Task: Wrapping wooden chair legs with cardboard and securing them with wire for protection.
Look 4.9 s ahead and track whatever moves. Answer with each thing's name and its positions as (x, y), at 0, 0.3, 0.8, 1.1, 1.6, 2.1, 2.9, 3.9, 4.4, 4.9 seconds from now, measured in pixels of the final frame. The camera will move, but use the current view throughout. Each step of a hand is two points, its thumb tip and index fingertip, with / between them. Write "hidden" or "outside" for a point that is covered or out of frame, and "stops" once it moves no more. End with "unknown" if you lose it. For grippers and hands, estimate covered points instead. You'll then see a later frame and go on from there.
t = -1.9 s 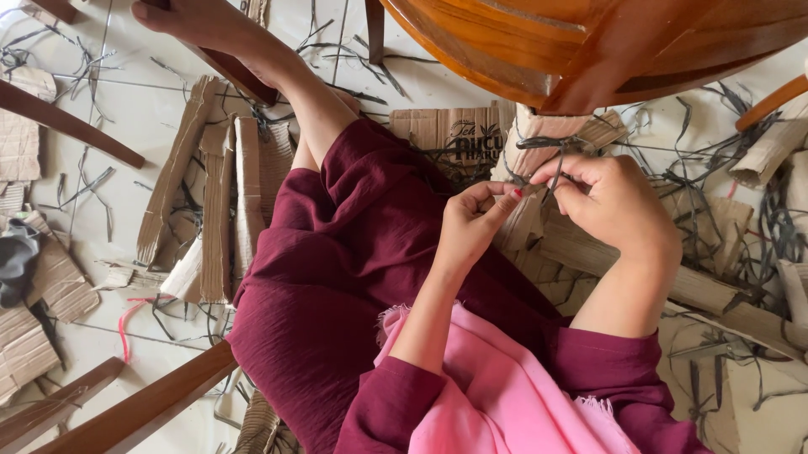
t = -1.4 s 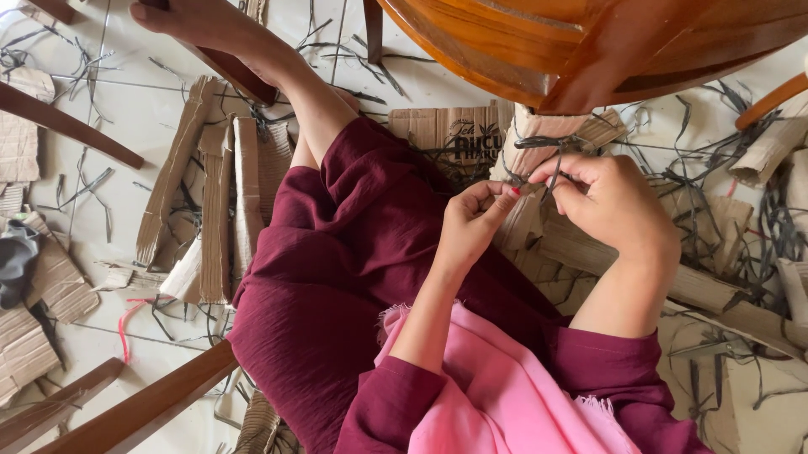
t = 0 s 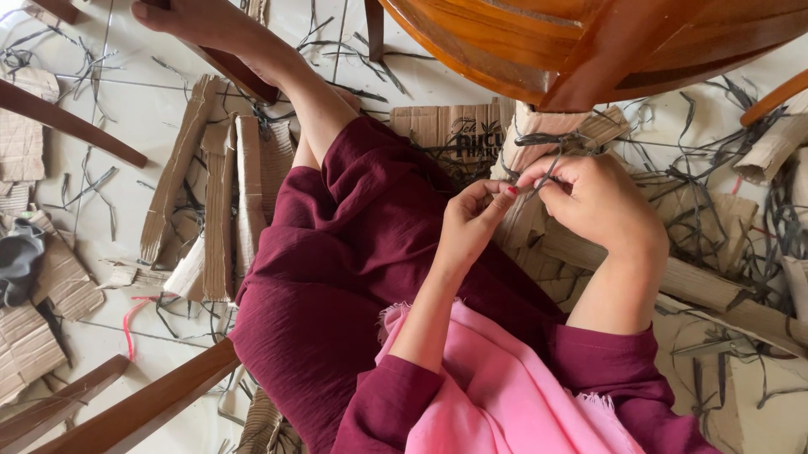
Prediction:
right hand: (545, 189)/(526, 184) (545, 190)/(526, 185) (542, 191)/(523, 185) (544, 191)/(524, 196) (551, 188)/(530, 194) (561, 189)/(535, 182) (553, 192)/(534, 188) (540, 197)/(527, 195) (534, 200)/(522, 196) (529, 201)/(516, 197)

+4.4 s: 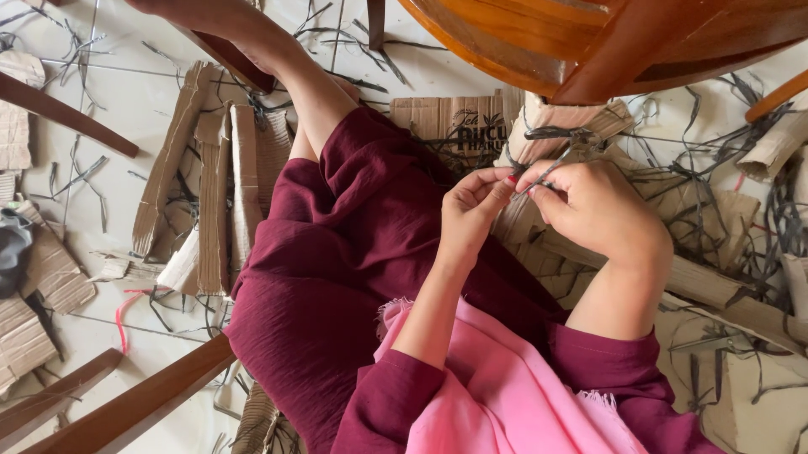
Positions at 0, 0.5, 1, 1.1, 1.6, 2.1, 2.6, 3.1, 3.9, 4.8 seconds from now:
dark grey plastic tying string: (520, 175) (518, 177) (516, 181) (515, 181) (516, 181) (516, 182) (515, 183) (521, 195) (519, 178) (518, 174)
left hand: (509, 185)/(512, 174) (504, 184)/(509, 174) (499, 185)/(504, 175) (497, 185)/(504, 176) (499, 181)/(503, 178) (495, 187)/(500, 184) (492, 183)/(497, 181) (513, 195)/(519, 191) (508, 190)/(509, 185) (508, 191)/(514, 173)
right hand: (537, 195)/(524, 191) (532, 196)/(518, 193) (528, 197)/(516, 191) (526, 198)/(516, 193) (523, 198)/(508, 202) (521, 196)/(509, 202) (521, 195)/(510, 202) (533, 200)/(524, 202) (561, 195)/(544, 192) (537, 207)/(520, 202)

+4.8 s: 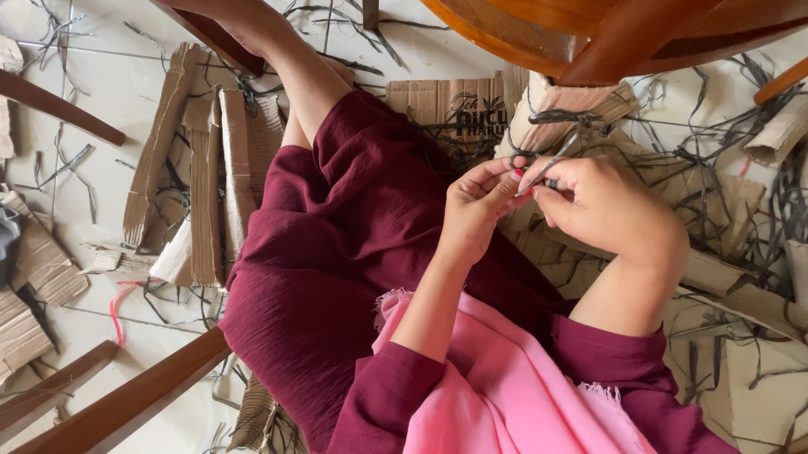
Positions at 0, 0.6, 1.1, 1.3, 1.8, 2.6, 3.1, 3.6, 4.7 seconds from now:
dark grey plastic tying string: (523, 161) (521, 162) (515, 166) (512, 169) (513, 171) (509, 171) stops
left hand: (512, 179)/(519, 160) (507, 174)/(513, 161) (500, 177)/(505, 162) (491, 174)/(496, 160) (492, 177)/(495, 163) (492, 180)/(495, 169) (488, 182)/(493, 170) stops
right hand: (543, 196)/(525, 191) (527, 212)/(520, 200) (518, 212)/(514, 200) (511, 214)/(505, 201) (513, 211)/(506, 199) (518, 208)/(509, 196) (514, 206)/(505, 194) (502, 206)/(498, 195) (513, 200)/(510, 217)

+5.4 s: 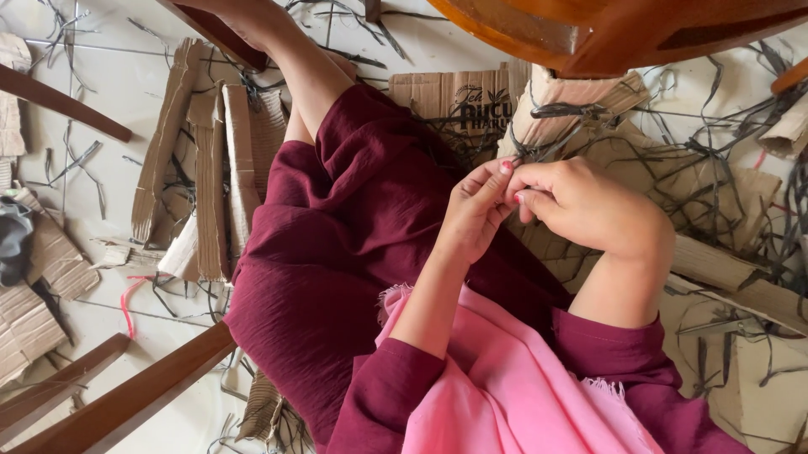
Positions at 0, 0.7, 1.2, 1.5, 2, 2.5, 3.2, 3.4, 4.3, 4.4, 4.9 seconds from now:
dark grey plastic tying string: (518, 156) (527, 158) (533, 159) (527, 152) (522, 147) (527, 152) (528, 151) (528, 152) (520, 149) (516, 148) (534, 133)
left hand: (500, 170)/(515, 164) (504, 168)/(511, 160) (517, 170)/(522, 160) (524, 173)/(524, 157) (514, 166)/(520, 150) (530, 174)/(527, 163) (520, 175)/(522, 153) (522, 176)/(522, 157) (491, 151)/(494, 148) (481, 153)/(485, 149) (505, 222)/(504, 221)
right hand: (532, 201)/(515, 203) (568, 197)/(563, 184) (563, 205)/(558, 199) (548, 207)/(544, 199) (545, 191)/(552, 188) (553, 159)/(554, 151) (550, 165)/(542, 153) (548, 165)/(542, 153) (574, 182)/(577, 177) (570, 184)/(572, 176) (367, 245)/(369, 245)

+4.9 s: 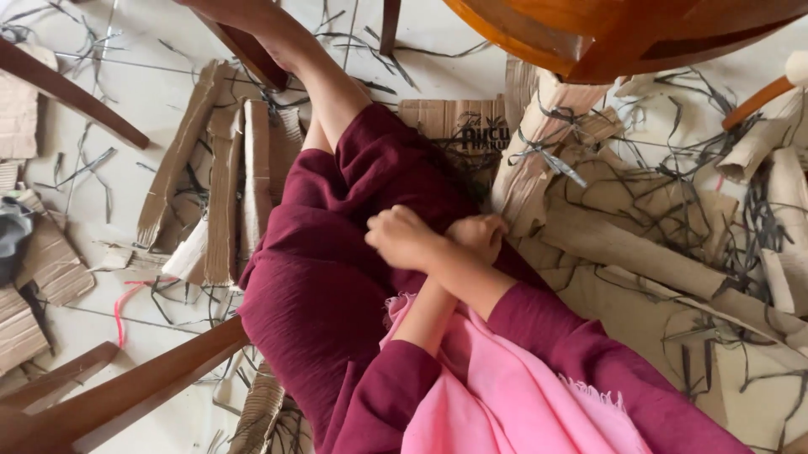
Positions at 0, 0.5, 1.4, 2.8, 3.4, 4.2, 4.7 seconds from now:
dark grey plastic tying string: hidden hidden (435, 165) (637, 110) (657, 200) (530, 179) (508, 184)
left hand: (502, 234)/(501, 233) (494, 239)/(495, 236) (490, 226)/(486, 205) (511, 208)/(493, 177) (527, 185)/(502, 160) (518, 191)/(512, 164) (480, 140)/(494, 129)
right hand: (375, 244)/(377, 244) (366, 255)/(368, 253) (460, 183)/(453, 163) (637, 123)/(642, 110) (706, 154)/(705, 144) (545, 178)/(546, 174) (526, 179)/(524, 171)

